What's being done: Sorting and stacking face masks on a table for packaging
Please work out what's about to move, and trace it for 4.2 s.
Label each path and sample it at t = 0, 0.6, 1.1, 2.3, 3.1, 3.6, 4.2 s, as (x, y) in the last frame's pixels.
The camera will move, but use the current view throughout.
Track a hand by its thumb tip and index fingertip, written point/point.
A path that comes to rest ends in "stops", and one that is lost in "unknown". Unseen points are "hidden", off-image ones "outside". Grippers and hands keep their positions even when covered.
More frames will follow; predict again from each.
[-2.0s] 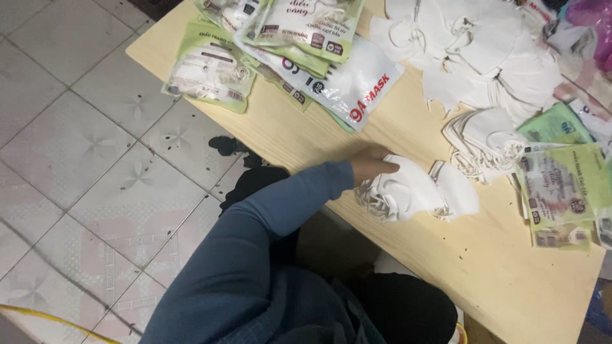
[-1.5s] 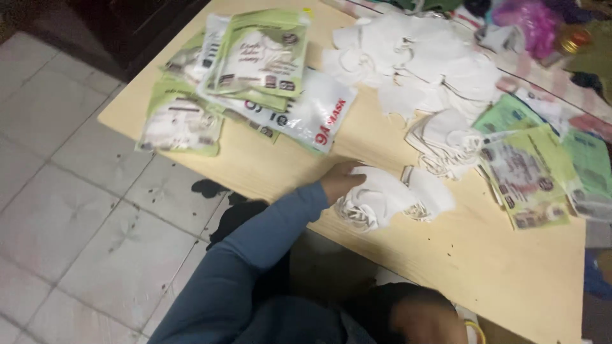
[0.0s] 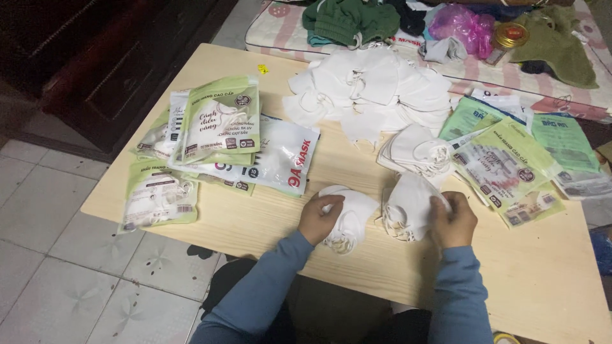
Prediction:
stack of white face masks: (346, 216) (354, 233) (358, 234) (354, 228) stops
white face mask: (413, 201) (360, 228) (362, 230) hidden hidden hidden hidden
white face mask: hidden (415, 208) (408, 210) (373, 219) (361, 225) stops
left hand: (339, 202)/(343, 198) (347, 207)/(349, 207) (352, 210)/(354, 210) (342, 195)/(352, 201) (342, 201)/(351, 201) stops
right hand: (436, 199)/(442, 197) (379, 213)/(379, 210) (409, 218)/(431, 199) (392, 209)/(393, 205) (401, 202)/(400, 197) (409, 216)/(430, 194) (407, 215)/(425, 195)

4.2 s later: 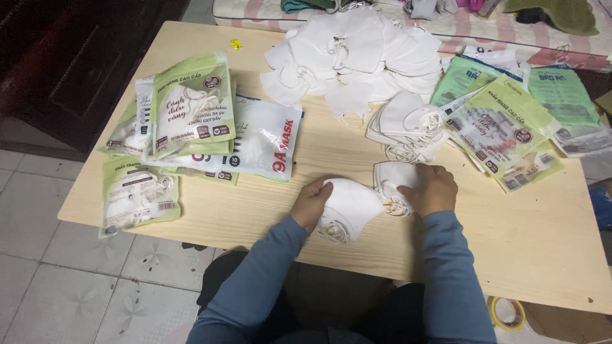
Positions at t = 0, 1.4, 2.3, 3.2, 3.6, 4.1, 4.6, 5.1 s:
white face mask: (397, 182) (353, 203) (350, 201) hidden hidden hidden hidden hidden
white face mask: hidden (407, 178) (399, 173) (351, 203) (351, 202) (351, 202) hidden hidden
white face mask: hidden hidden hidden (399, 180) (399, 180) (393, 181) (367, 194) (346, 200)
left hand: (332, 182)/(339, 179) (332, 181)/(341, 177) (326, 180)/(332, 175) (332, 181)/(338, 174) (329, 181)/(336, 172) (330, 181)/(336, 173) (323, 178)/(330, 170) (333, 182)/(337, 173)
right hand: (401, 189)/(418, 166) (372, 181)/(376, 180) (422, 169)/(426, 168) (367, 187)/(370, 189) (400, 187)/(422, 164) (408, 182)/(410, 178) (378, 192)/(378, 186) (368, 189)/(370, 182)

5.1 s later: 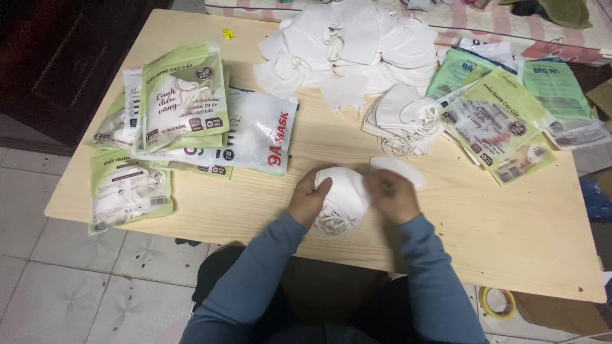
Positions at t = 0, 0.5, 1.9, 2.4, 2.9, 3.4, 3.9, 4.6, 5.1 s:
stack of white face masks: (340, 202) (350, 206) (333, 203) (330, 205) (412, 186) stops
white face mask: (400, 172) (391, 177) (332, 169) (326, 167) (338, 186) (335, 191) hidden hidden hidden
white face mask: hidden hidden hidden hidden hidden (419, 177) (354, 199) stops
left hand: (330, 177)/(333, 167) (335, 182)/(341, 171) (306, 158)/(310, 145) (305, 157)/(306, 150) (319, 174)/(304, 146) (328, 178)/(333, 170) (335, 175)/(341, 173) (339, 181)/(342, 179) (336, 180)/(339, 179)
right hand: (365, 184)/(367, 176) (402, 180)/(411, 167) (374, 173)/(381, 163) (342, 197)/(352, 169) (422, 186)/(437, 166) (442, 168)/(446, 163) (363, 186)/(364, 180) (416, 181)/(442, 161) (415, 181)/(434, 172)

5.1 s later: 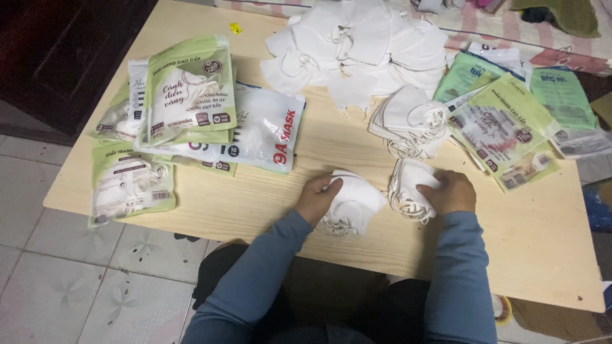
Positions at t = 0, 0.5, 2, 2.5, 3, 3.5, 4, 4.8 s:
white face mask: (418, 184) (413, 180) (358, 199) (359, 199) (356, 200) hidden hidden hidden
white face mask: hidden hidden (419, 183) (417, 183) (413, 183) (371, 198) (365, 200) (360, 204)
right hand: (419, 184)/(438, 176) (421, 173)/(431, 168) (420, 187)/(440, 171) (420, 187)/(438, 176) (421, 181)/(434, 176) (375, 197)/(381, 174) (367, 188)/(369, 183) (361, 193)/(365, 188)

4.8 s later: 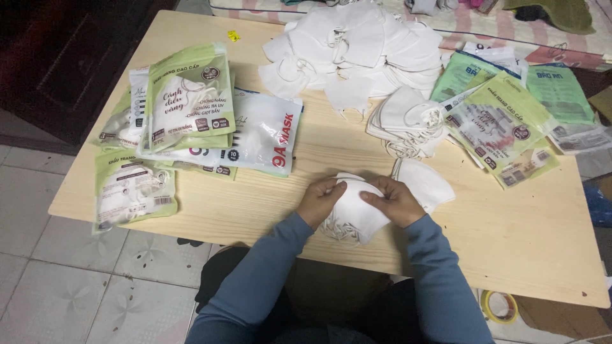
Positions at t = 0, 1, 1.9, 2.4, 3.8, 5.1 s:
white face mask: (425, 182) (425, 182) (415, 181) (412, 181) (359, 198) (356, 197)
left hand: (347, 181)/(351, 185) (342, 179)/(347, 180) (342, 180)/(347, 181) (340, 180)/(345, 181) (339, 187)/(341, 167) (335, 186)/(347, 182)
right hand: (360, 195)/(364, 190) (416, 184)/(440, 165) (413, 187)/(437, 170) (426, 180)/(433, 176) (415, 185)/(437, 165) (432, 177)/(438, 170)

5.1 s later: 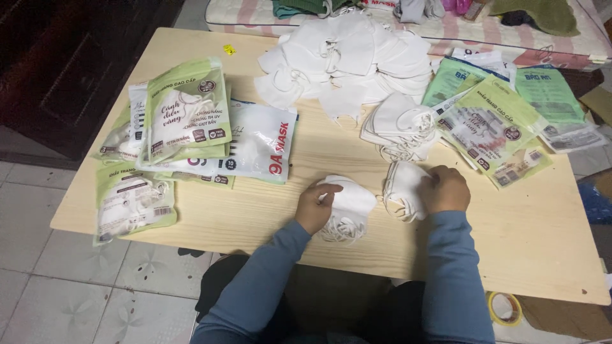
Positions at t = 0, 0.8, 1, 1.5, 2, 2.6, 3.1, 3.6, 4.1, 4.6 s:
white face mask: (409, 185) (413, 177) (389, 194) (355, 211) (355, 207) (351, 206) (353, 207) hidden hidden hidden
white face mask: hidden hidden hidden (414, 182) (414, 182) (408, 183) (414, 177) (360, 202) stops
left hand: (330, 192)/(342, 187) (334, 186)/(338, 181) (331, 178)/(338, 180) (338, 189)/(342, 186) (337, 185)/(339, 182) (335, 189)/(338, 182) (343, 186)/(349, 181) (332, 180)/(343, 181) stops
right hand: (426, 180)/(432, 173) (440, 166)/(443, 165) (409, 174)/(411, 168) (367, 189)/(366, 184) (412, 190)/(434, 171) (417, 190)/(435, 174) (443, 166)/(449, 167) (385, 187)/(387, 184) (375, 185)/(375, 184) (406, 189)/(428, 168)

